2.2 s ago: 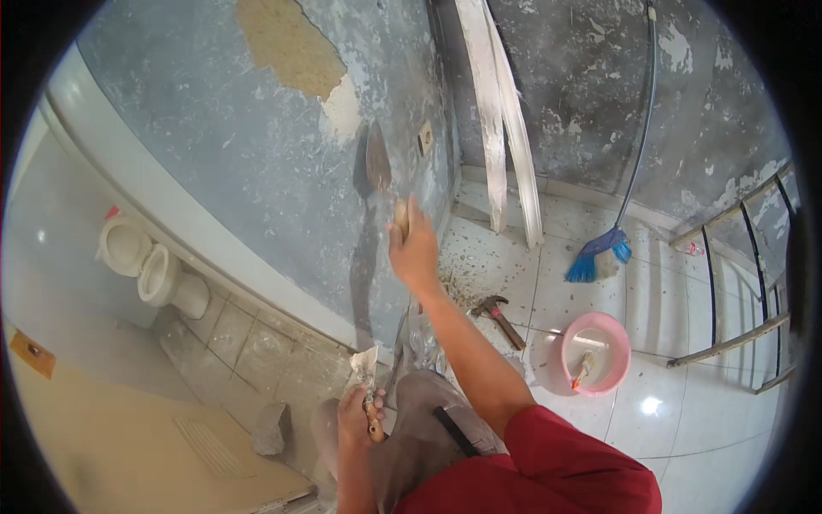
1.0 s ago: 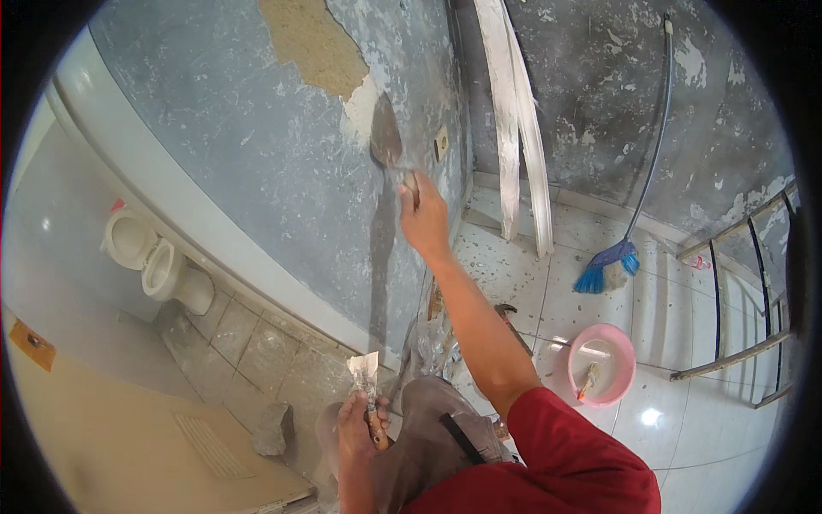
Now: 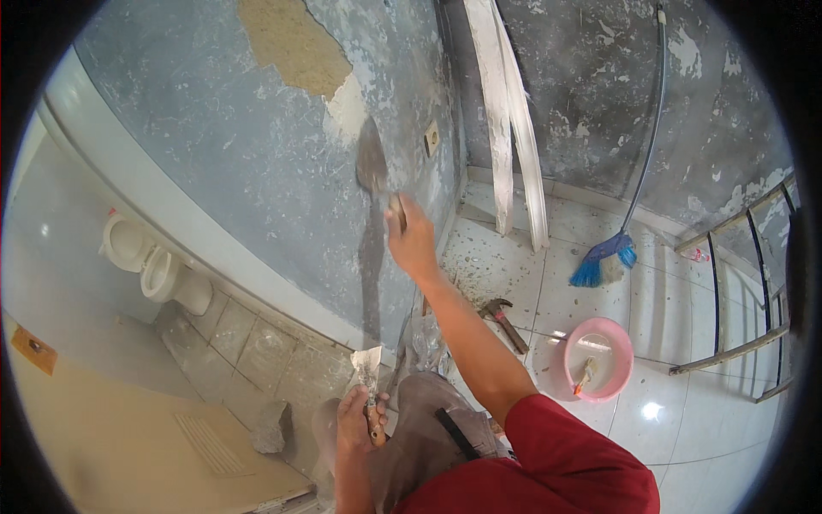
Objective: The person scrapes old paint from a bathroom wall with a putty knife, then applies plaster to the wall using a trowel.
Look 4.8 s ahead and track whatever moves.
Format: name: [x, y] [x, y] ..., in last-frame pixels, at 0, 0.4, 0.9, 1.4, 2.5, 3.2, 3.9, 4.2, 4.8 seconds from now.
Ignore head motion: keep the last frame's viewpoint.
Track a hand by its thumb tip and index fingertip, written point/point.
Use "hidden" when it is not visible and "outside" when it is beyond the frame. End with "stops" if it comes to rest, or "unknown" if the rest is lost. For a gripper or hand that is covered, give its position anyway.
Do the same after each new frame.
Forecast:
pointed trowel with wooden handle: [374, 167] [402, 138] [389, 296] [385, 329] [344, 347] [352, 349] [374, 327] [413, 316] [421, 348]
putty knife: [367, 375] [362, 375] [391, 342] [428, 345] [364, 168] [369, 113] [442, 173] [436, 260] [456, 322]
left hand: [363, 388]/[370, 391] [357, 390]/[365, 392] [387, 358]/[399, 359] [418, 359]/[426, 364] [366, 391]/[375, 393] [372, 393]/[381, 391] [366, 377]/[345, 339] [395, 363]/[377, 323] [411, 381]/[401, 348]
right hand: [389, 212]/[400, 194] [407, 185]/[423, 170] [417, 347]/[422, 333] [434, 387]/[433, 377] [376, 197]/[375, 182] [382, 139]/[379, 127] [454, 208]/[456, 197] [468, 288]/[466, 269] [489, 334]/[486, 319]

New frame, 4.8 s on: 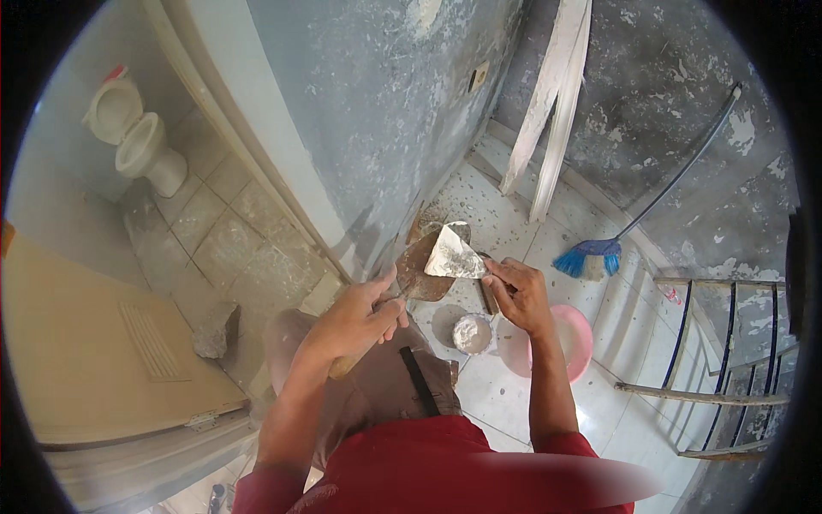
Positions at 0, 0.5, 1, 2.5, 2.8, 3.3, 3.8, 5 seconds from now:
pointed trowel with wooden handle: [419, 274] [435, 272] [436, 235] [425, 272] [407, 250] [423, 266] [379, 286] [391, 246]
putty knife: [459, 258] [494, 279] [475, 274] [457, 239] [465, 241] [455, 248] [473, 103] [443, 236]
left hand: [400, 307]/[394, 269] [406, 305]/[404, 275] [431, 285]/[402, 246] [407, 300]/[407, 313] [391, 282]/[401, 284] [402, 289]/[403, 302] [360, 316]/[367, 319] [364, 296]/[366, 292]
right hand: [488, 281]/[489, 265] [516, 300]/[516, 286] [482, 310]/[491, 293] [475, 275]/[469, 264] [485, 277]/[480, 263] [473, 285]/[472, 272] [477, 155]/[485, 134] [481, 260]/[463, 241]

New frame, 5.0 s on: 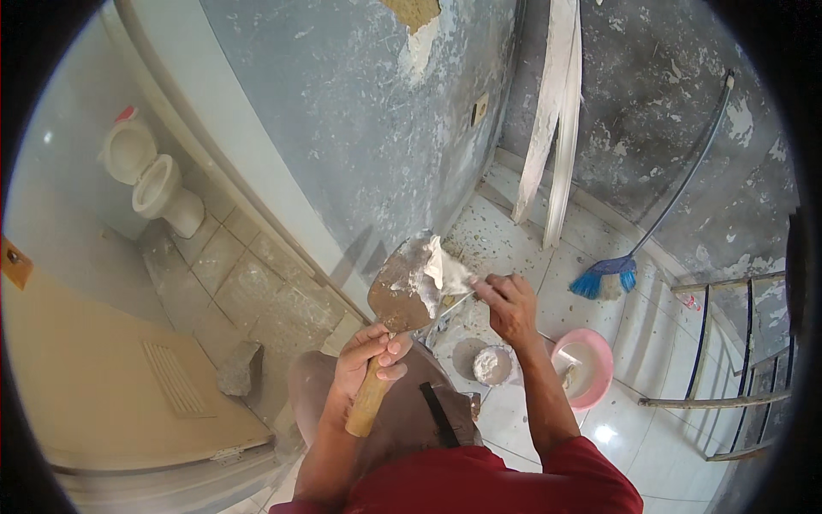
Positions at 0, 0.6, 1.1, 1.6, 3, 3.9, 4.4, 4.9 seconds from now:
pointed trowel with wooden handle: [405, 293] [430, 256] [455, 234] [427, 240] [442, 33] [456, 46] [453, 44] [455, 68]
putty knife: [456, 275] [466, 299] [425, 307] hidden [365, 325] [350, 332] [359, 335] [359, 337]
left hand: [381, 342]/[383, 338] [435, 295]/[438, 287] [417, 289]/[413, 278] [429, 290]/[443, 293] [360, 343]/[365, 346] [345, 349]/[349, 352] [352, 352]/[357, 355] [351, 356]/[353, 357]
right hand: [494, 296]/[475, 280] [464, 341]/[467, 314] [442, 318]/[443, 303] [433, 328]/[436, 307] [465, 95]/[476, 65] [479, 113]/[480, 81] [472, 112]/[481, 80] [459, 132]/[478, 97]

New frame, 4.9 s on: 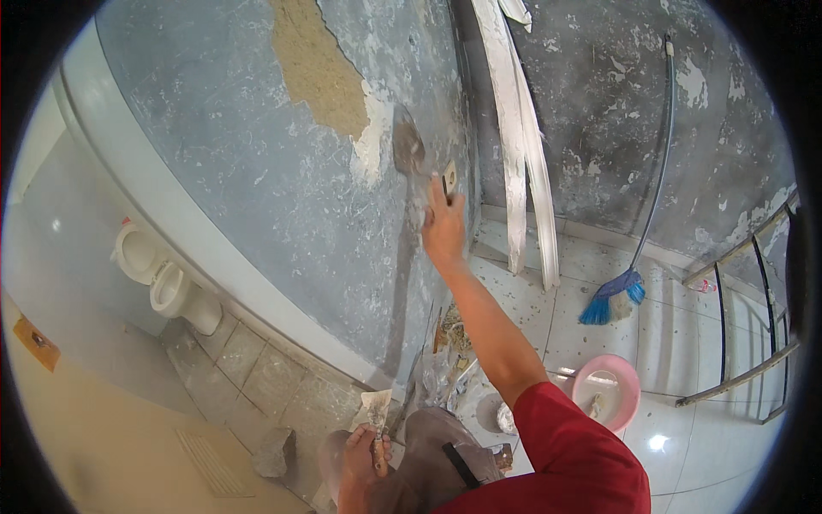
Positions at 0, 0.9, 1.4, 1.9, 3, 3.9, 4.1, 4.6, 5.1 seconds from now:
pointed trowel with wooden handle: [411, 152] [403, 125] [461, 195] [555, 408] [523, 431] [499, 401] [492, 389] [404, 201] [354, 186]
putty knife: [376, 414] [372, 416] [376, 419] [474, 400] [497, 402] [448, 364] [429, 364] [392, 397] [393, 401]
small round tub of white plaster: [506, 418] [506, 418] [506, 418] [506, 418] [512, 411] [490, 370] [475, 367] [444, 408] [439, 411]
left hand: [371, 431]/[374, 432] [369, 432]/[372, 433] [369, 436]/[376, 440] [488, 408]/[484, 412] [499, 415]/[496, 415] [466, 377]/[467, 381] [451, 378]/[453, 378] [417, 408]/[421, 411] [414, 409]/[416, 411]
right hand: [430, 211]/[437, 175] [409, 175]/[421, 168] [475, 242]/[487, 228] [561, 441]/[572, 432] [541, 454]/[537, 459] [532, 428]/[516, 428] [526, 420]/[509, 420] [440, 279]/[425, 267] [388, 261]/[403, 232]

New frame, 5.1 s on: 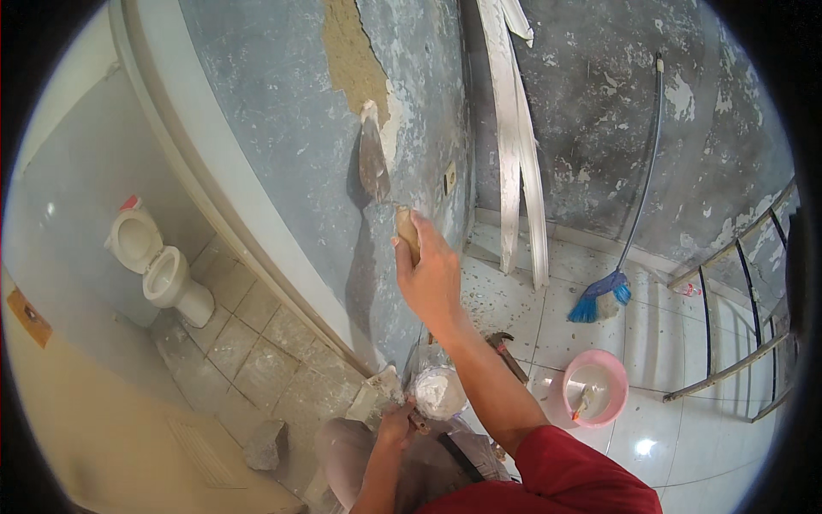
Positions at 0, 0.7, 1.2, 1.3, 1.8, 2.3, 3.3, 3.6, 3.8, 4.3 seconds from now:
pointed trowel with wooden handle: [375, 170] [369, 175] [364, 173] [362, 186] [365, 202] [376, 178] [494, 391] [495, 392] [493, 399] [492, 406]
putty knife: [390, 388] [391, 389] [393, 389] [392, 390] [390, 391] [389, 387] [398, 373] [409, 377] [414, 378] [417, 378]
small round tub of white plaster: [439, 392] [440, 393] [442, 394] [440, 394] [438, 397] [436, 390] [449, 379] [457, 383] stops
left hand: [411, 397]/[413, 398] [412, 396]/[416, 399] [416, 400]/[417, 398] [415, 400]/[417, 401] [413, 399]/[418, 406] [408, 398]/[414, 403] [421, 390]/[423, 388] [434, 391]/[436, 389] stops
right hand: [401, 239]/[416, 213] [400, 250]/[414, 225] [394, 249]/[408, 220] [396, 260]/[410, 230] [396, 274]/[409, 250] [397, 250]/[413, 228] [545, 413]/[543, 414] [543, 404]/[548, 410] [545, 409]/[546, 415] [541, 416]/[539, 421]

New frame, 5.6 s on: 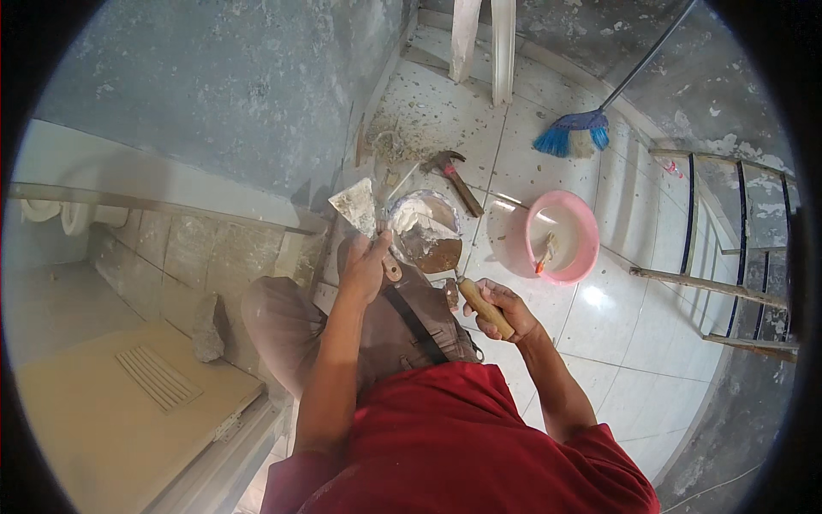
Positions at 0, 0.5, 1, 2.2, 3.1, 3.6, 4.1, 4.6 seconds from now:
pointed trowel with wooden handle: [435, 251] [435, 251] [414, 128] hidden hidden hidden hidden hidden
putty knife: [360, 212] [356, 203] [322, 213] [318, 223] [313, 225] [318, 225] [310, 232] [313, 231]
small round tub of white plaster: [424, 221] [420, 216] [390, 215] [369, 229] [369, 227] [373, 230] stops
left hand: [385, 234]/[388, 231] [384, 223]/[389, 219] [350, 224]/[357, 219] [346, 232]/[352, 237] [343, 236]/[351, 238] [346, 243]/[352, 245] [338, 236]/[351, 245] [337, 240]/[350, 250]
right hand: [486, 290]/[471, 291] [486, 291]/[470, 288] [477, 221]/[451, 209] [239, 25]/outside outside [221, 41]/outside [230, 19]/outside outside

